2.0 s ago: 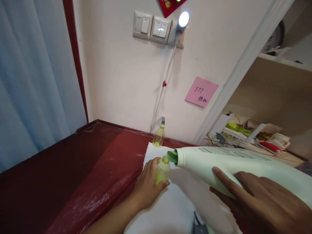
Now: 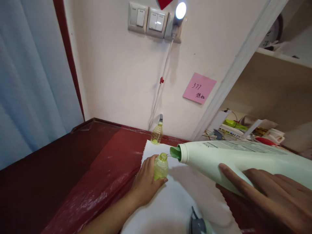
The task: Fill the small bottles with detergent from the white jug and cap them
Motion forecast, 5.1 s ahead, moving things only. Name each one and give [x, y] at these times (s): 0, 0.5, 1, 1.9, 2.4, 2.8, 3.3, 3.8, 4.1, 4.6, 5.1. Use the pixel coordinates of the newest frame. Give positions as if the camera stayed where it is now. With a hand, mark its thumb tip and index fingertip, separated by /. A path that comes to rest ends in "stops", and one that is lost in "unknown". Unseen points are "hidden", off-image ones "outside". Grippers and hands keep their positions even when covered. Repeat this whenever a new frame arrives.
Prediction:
white detergent jug: [240, 168] [241, 168] [240, 167] [199, 152] [189, 148] stops
grey and green spray head: [198, 223] [198, 223] [198, 223] [198, 223] [198, 223] [201, 228] [236, 165] [214, 125] [209, 125] [188, 139] [169, 153]
left hand: [163, 178]/[158, 157] [163, 178]/[158, 157] [164, 178]/[158, 157] [163, 174]/[155, 155] [163, 172]/[155, 154] [164, 171]/[155, 154] [163, 173]/[156, 155] stops
right hand: [251, 193]/[222, 169] [248, 186]/[223, 170] [240, 189]/[221, 169] [210, 147]/[217, 141] [207, 150]/[211, 143] [218, 233]/[202, 218] [225, 174]/[218, 167] [196, 130]/[196, 126] [193, 129]/[193, 126] [178, 142]/[179, 141] [163, 157]/[163, 154]

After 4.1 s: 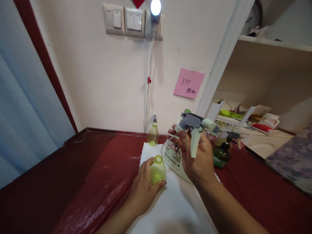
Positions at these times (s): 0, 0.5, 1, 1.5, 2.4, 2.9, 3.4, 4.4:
small yellow bottle: [158, 171] [157, 171] [155, 174] [154, 176] [154, 174] [156, 172] [160, 177] [161, 176]
grey and green spray head: [195, 124] [178, 140] [163, 156] [161, 161] [156, 152] [152, 149] [151, 147] [153, 145]
left hand: [161, 180]/[154, 160] [161, 179]/[154, 159] [161, 179]/[153, 160] [160, 178]/[157, 162] [155, 171]/[147, 156] [156, 169]/[147, 154] [163, 157]/[153, 151] [162, 157]/[159, 152]
right hand: [180, 130]/[181, 126] [168, 144]/[171, 142] [157, 161]/[157, 158] [158, 163]/[158, 160] [162, 158]/[164, 142] [156, 152]/[156, 150] stops

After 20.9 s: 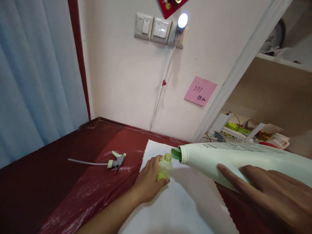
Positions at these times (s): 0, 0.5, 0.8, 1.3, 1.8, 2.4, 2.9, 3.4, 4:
white detergent jug: hidden hidden hidden [235, 175] [205, 157] [193, 150] [196, 152] stops
grey and green spray head: [117, 162] [117, 162] [117, 162] [117, 162] [117, 162] [117, 162] [117, 162] [125, 144] [138, 113]
left hand: [166, 180]/[162, 158] [166, 180]/[163, 159] [166, 180]/[163, 159] [166, 178]/[162, 158] [165, 176]/[159, 156] [164, 172]/[157, 153] [164, 174]/[162, 154] unknown

